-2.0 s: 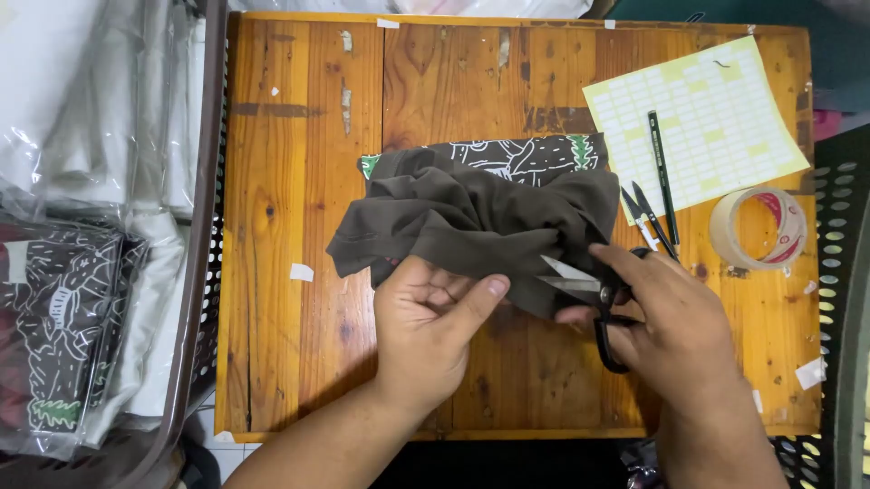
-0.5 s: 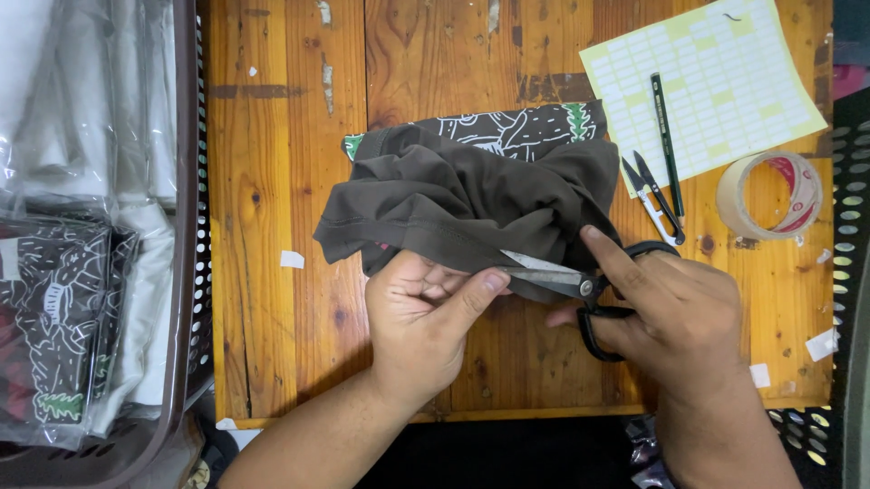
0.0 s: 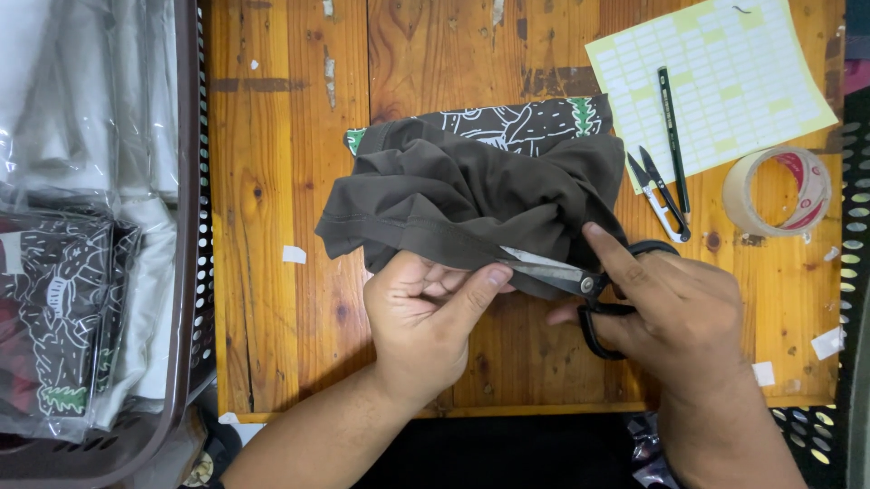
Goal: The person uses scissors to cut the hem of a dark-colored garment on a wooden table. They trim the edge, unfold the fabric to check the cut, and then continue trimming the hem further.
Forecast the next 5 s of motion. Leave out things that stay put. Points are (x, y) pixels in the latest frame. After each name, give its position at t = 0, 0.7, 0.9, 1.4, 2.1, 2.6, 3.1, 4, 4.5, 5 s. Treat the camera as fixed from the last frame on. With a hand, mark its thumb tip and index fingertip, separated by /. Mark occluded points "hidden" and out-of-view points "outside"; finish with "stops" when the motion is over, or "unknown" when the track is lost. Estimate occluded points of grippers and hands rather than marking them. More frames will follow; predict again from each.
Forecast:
left hand: (501, 273)/(478, 280) (496, 273)/(445, 304) (495, 271)/(458, 298) (496, 269)/(457, 295) (491, 264)/(438, 301) (489, 261)/(493, 265) (490, 263)/(487, 276) (493, 262)/(484, 288) (494, 263)/(474, 298) (487, 260)/(492, 280)
right hand: (539, 296)/(588, 228) (535, 299)/(589, 226) (535, 296)/(586, 227) (540, 285)/(585, 228) (544, 289)/(592, 226) (543, 292)/(596, 219) (545, 287)/(592, 225) stops

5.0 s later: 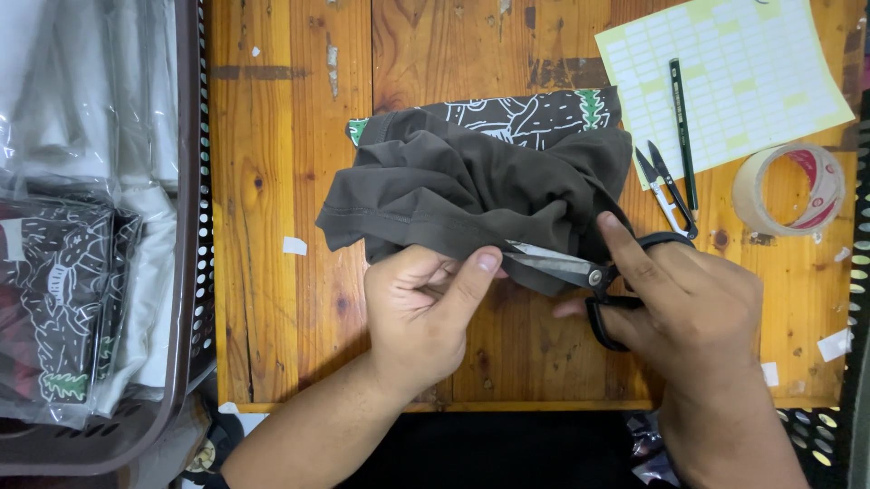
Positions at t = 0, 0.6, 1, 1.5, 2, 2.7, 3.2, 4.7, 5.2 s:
left hand: (491, 255)/(495, 276) (501, 264)/(477, 307) (502, 262)/(473, 309) (500, 262)/(467, 311) (491, 255)/(459, 307) (497, 264)/(475, 311) (499, 266)/(469, 316) (493, 261)/(480, 302) (494, 263)/(469, 314)
right hand: (553, 280)/(605, 216) (551, 287)/(603, 219) (549, 282)/(601, 219) (553, 277)/(600, 220) (565, 263)/(604, 219) (550, 279)/(611, 216) (554, 271)/(607, 217) (548, 285)/(606, 216) (547, 284)/(603, 220)

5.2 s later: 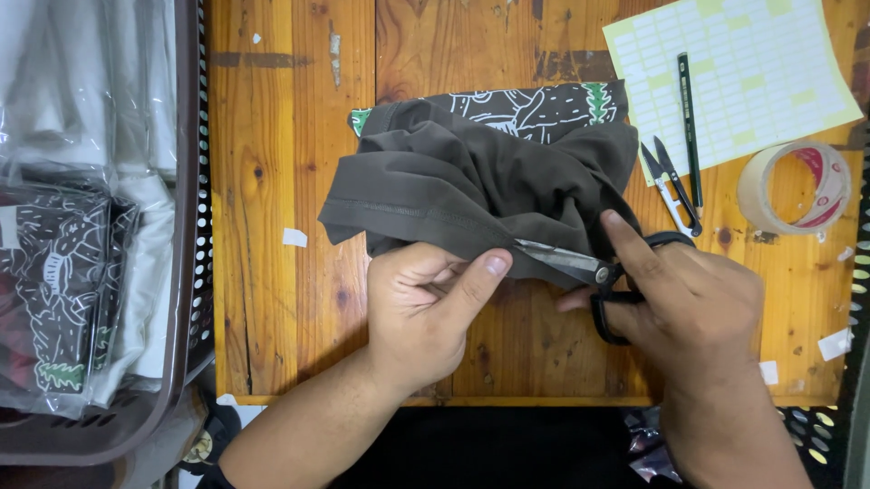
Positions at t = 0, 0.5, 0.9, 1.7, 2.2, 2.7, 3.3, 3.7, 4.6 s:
left hand: (500, 258)/(474, 309) (500, 258)/(458, 310) (486, 251)/(461, 275) (498, 266)/(473, 279) (489, 261)/(467, 278) (498, 270)/(430, 313) (499, 268)/(438, 308) stops
right hand: (551, 280)/(610, 216) (556, 278)/(616, 216) (555, 279)/(614, 209) (545, 288)/(606, 212) (543, 287)/(608, 213) (542, 290)/(608, 216) (542, 283)/(604, 219) (544, 287)/(605, 219) (539, 299)/(602, 216)

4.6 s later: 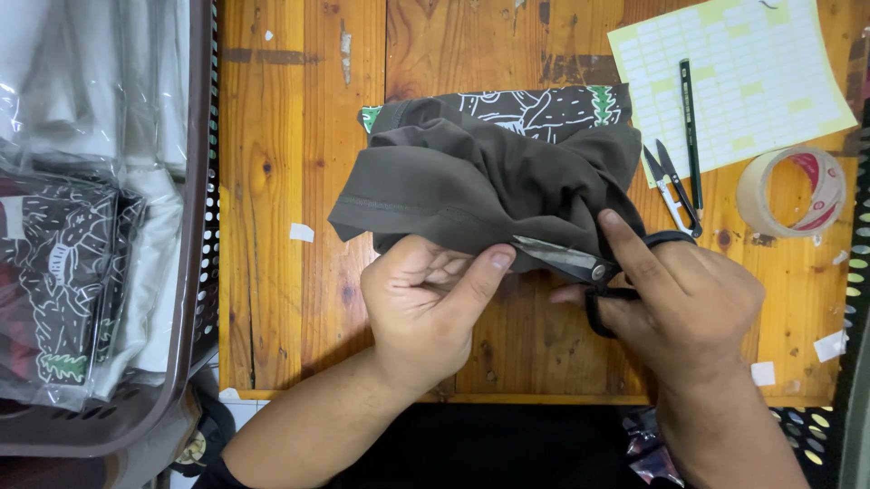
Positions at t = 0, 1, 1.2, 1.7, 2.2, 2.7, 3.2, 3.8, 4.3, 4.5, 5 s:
left hand: (502, 255)/(446, 299) (498, 255)/(472, 264) (496, 254)/(467, 274) (503, 263)/(442, 306) (505, 261)/(444, 304) (490, 253)/(471, 271) (499, 258)/(452, 296) (506, 263)/(466, 299) (506, 262)/(469, 299) (504, 261)/(467, 299) (499, 260)/(431, 305)
right hand: (544, 294)/(608, 213) (554, 274)/(608, 217) (548, 289)/(604, 216) (549, 287)/(608, 216) (550, 278)/(610, 216) (552, 279)/(613, 216) (547, 286)/(607, 216) (548, 279)/(607, 214) (546, 280)/(606, 215) (547, 279)/(607, 217) (554, 272)/(611, 218)

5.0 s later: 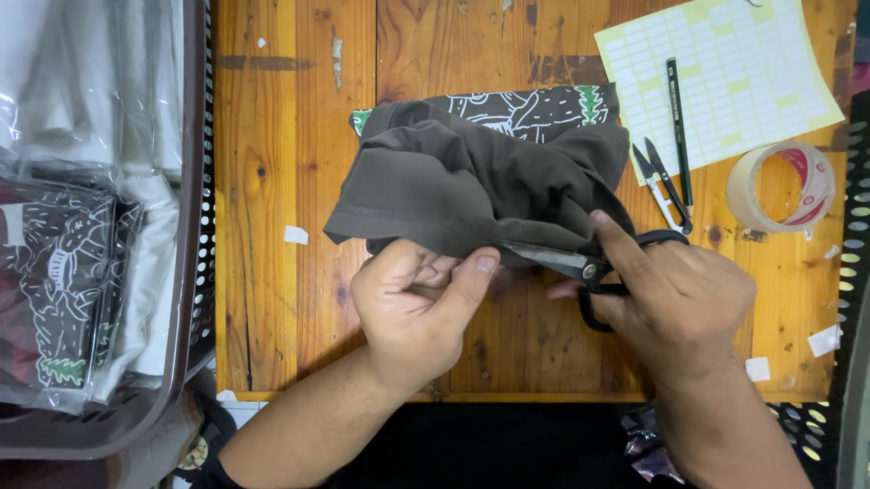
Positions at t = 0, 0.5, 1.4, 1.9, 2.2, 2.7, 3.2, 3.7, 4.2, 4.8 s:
left hand: (486, 258)/(419, 302) (479, 251)/(449, 281) (487, 260)/(456, 291) (487, 260)/(451, 298) (488, 259)/(452, 297) (487, 260)/(451, 298) (485, 256)/(448, 298) (491, 261)/(453, 310) (475, 254)/(465, 270) (479, 255)/(465, 267)
right hand: (544, 269)/(598, 215) (538, 286)/(596, 209) (536, 285)/(596, 211) (537, 280)/(595, 212) (534, 284)/(594, 211) (536, 282)/(596, 213) (534, 294)/(592, 212) (536, 291)/(593, 210) (549, 264)/(603, 211) (541, 295)/(598, 212)

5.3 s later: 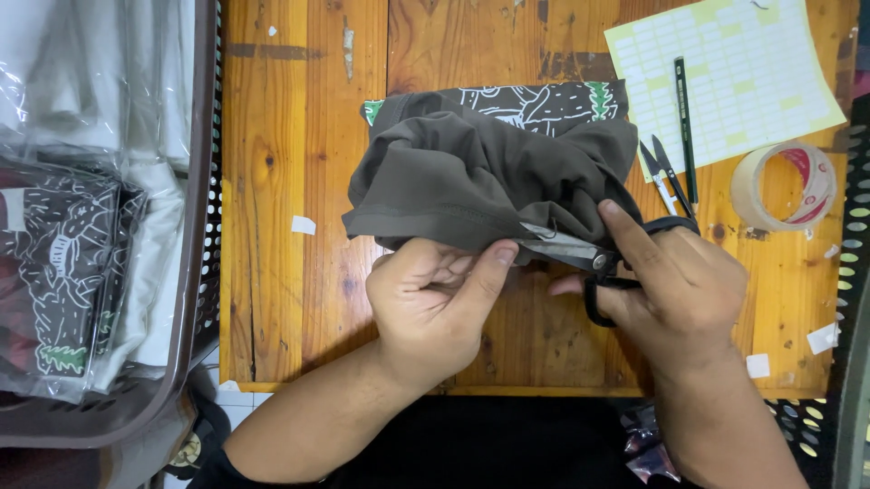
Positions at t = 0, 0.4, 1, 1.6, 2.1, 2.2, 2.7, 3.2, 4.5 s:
left hand: (505, 252)/(474, 287) (512, 254)/(477, 296) (508, 253)/(475, 294) (503, 245)/(501, 263) (507, 245)/(516, 240) (506, 245)/(516, 240) (508, 246)/(516, 247) (508, 243)/(514, 249) (505, 243)/(505, 261)

